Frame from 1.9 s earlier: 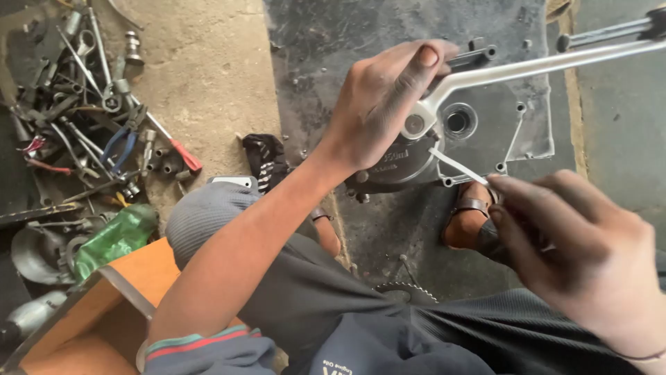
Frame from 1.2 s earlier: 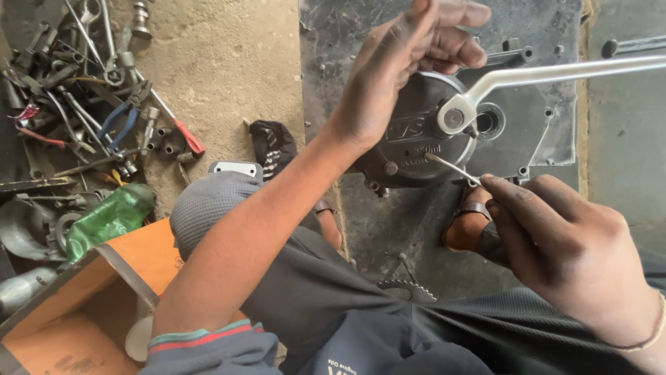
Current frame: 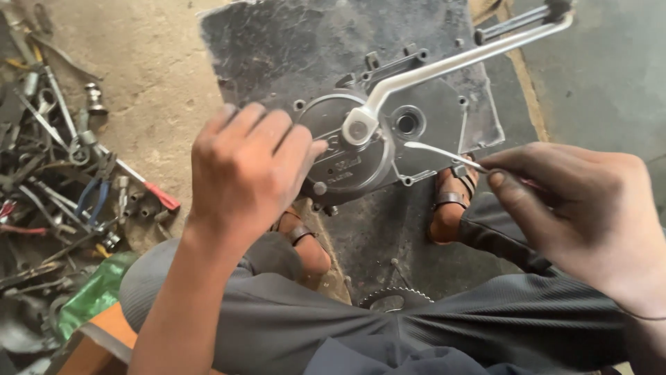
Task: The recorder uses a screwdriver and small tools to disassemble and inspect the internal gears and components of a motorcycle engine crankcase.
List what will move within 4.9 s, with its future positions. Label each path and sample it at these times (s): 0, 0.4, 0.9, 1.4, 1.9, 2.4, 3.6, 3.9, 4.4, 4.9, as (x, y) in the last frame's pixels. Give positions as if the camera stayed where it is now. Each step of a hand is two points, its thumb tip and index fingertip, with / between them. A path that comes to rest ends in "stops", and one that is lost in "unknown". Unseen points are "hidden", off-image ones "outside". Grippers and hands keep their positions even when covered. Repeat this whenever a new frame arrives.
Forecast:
red-handled flat screwdriver: (473, 166) (473, 154) (447, 149) (431, 152) (426, 159) (408, 166) (392, 196) (403, 187) (416, 176) (456, 128)
left hand: (318, 145)/(290, 152) (294, 109)/(252, 111) (336, 123)/(329, 89) (351, 135)/(346, 108) (355, 136)/(350, 109) (354, 136)/(352, 109) (352, 140)/(351, 114) stops
right hand: (494, 180)/(486, 160) (492, 172)/(489, 153) (465, 169)/(461, 149) (451, 175)/(446, 151) (446, 184)/(441, 158) (418, 201)/(423, 168) (410, 228)/(404, 197) (420, 217)/(421, 186) (430, 204)/(430, 177) (465, 145)/(470, 135)

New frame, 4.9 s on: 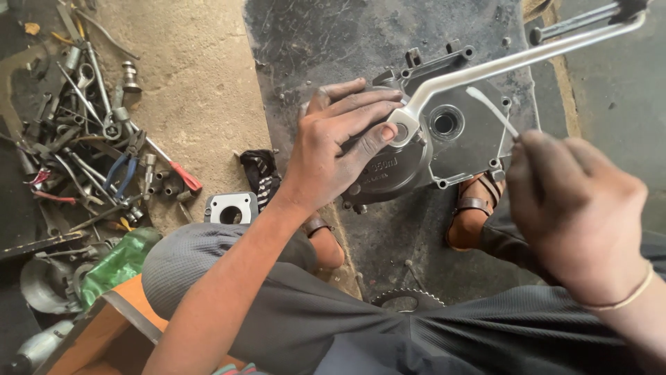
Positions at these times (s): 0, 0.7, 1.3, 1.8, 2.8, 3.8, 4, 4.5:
red-handled flat screwdriver: (511, 129) (467, 181) (557, 113) (592, 134) (504, 174) hidden hidden hidden
grey crankcase cover with kick-start lever: (416, 132) (415, 133) (416, 135) (443, 154) (430, 204) (422, 190) (428, 192) (447, 215)
left hand: (397, 134)/(398, 110) (396, 133)/(396, 111) (538, 49)/(473, 75) (586, 88)/(508, 98) (456, 175)/(383, 155) (473, 252)/(423, 192) (464, 254)/(427, 197) (468, 312)/(419, 218)
right hand: (519, 147)/(526, 138) (477, 210)/(484, 185) (569, 121)/(571, 125) (601, 146)/(604, 139) (511, 220)/(537, 167) (452, 246)/(431, 208) (453, 240)/(442, 215) (454, 256)/(434, 208)

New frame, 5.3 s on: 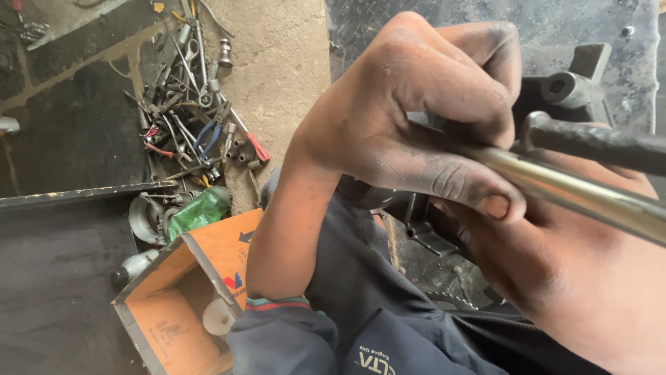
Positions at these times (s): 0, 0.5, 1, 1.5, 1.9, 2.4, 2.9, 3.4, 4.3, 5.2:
red-handled flat screwdriver: hidden hidden hidden hidden hidden hidden hidden (458, 190) (431, 192) hidden
grey crankcase cover with kick-start lever: (463, 161) (464, 162) (464, 164) (469, 164) (469, 165) (470, 166) (470, 166) (464, 158) (477, 166) (481, 174)
left hand: (482, 226)/(466, 161) (487, 219)/(469, 168) (492, 219)/(473, 169) (495, 219)/(479, 171) (497, 220)/(475, 173) (502, 221)/(477, 171) (499, 223)/(475, 172) (492, 208)/(468, 160) (528, 201)/(485, 154) (546, 196)/(505, 148)
right hand: (457, 223)/(456, 178) (460, 228)/(447, 193) (452, 230)/(447, 195) (477, 239)/(454, 193) (483, 240)/(460, 195) (485, 239)/(462, 197) (489, 242)/(465, 204) (466, 219)/(434, 188) (448, 225)/(428, 193) (447, 216)/(429, 183)

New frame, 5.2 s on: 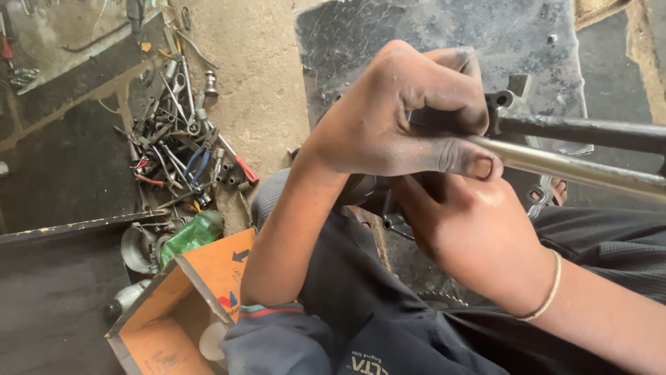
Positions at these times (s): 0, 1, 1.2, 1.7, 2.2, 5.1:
red-handled flat screwdriver: hidden (440, 149) (445, 121) (460, 108) (424, 202) (469, 166)
grey crankcase cover with kick-start lever: (432, 161) (416, 137) (414, 120) (417, 114) (417, 112) hidden
left hand: (486, 174)/(450, 137) (507, 90)/(478, 79) (502, 42)/(472, 47) (503, 23)/(487, 22) (487, 11)/(466, 26) unknown
right hand: (417, 209)/(396, 179) (447, 170)/(473, 152) (467, 153)/(471, 108) (486, 116)/(481, 105) (430, 219)/(447, 213) (481, 181)/(491, 165)

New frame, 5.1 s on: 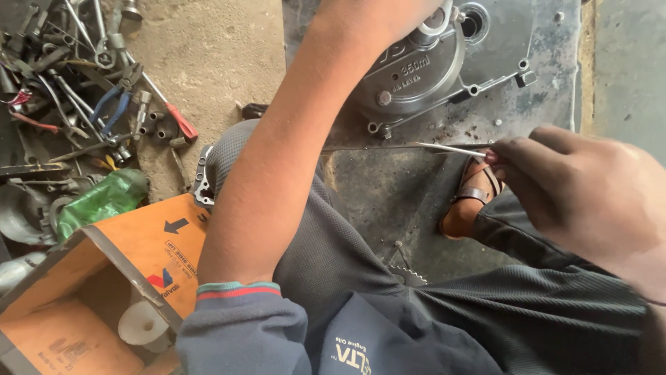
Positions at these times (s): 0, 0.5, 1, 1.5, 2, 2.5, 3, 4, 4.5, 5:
red-handled flat screwdriver: (482, 155) (490, 135) (482, 131) (479, 128) (484, 128) (486, 125) (489, 128) (457, 130) (415, 140) (497, 138)
right hand: (498, 171)/(502, 156) (498, 153)/(509, 133) (515, 148)/(501, 129) (497, 153)/(493, 122) (509, 154)/(500, 125) (493, 143)/(496, 120) (506, 144)/(502, 127) (474, 151)/(471, 129) (433, 159)/(437, 145) (512, 148)/(522, 151)

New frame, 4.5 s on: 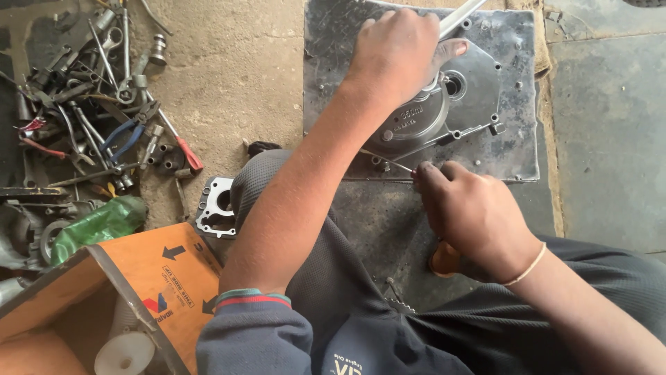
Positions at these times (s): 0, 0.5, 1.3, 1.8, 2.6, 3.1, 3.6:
red-handled flat screwdriver: (410, 172) (480, 173) (424, 209) (437, 178) (425, 179) (379, 213) (421, 191)
left hand: (465, 48)/(427, 39) (467, 51)/(422, 39) (464, 45)/(433, 37) (465, 45)/(439, 37) (444, 68)/(420, 61) (470, 42)/(439, 38) (448, 37)/(424, 41)
right hand: (426, 188)/(429, 177) (493, 182)/(501, 185) (436, 248)/(445, 218) (448, 191)/(461, 195) (429, 196)/(445, 196) (400, 238)/(397, 211) (425, 218)/(437, 201)

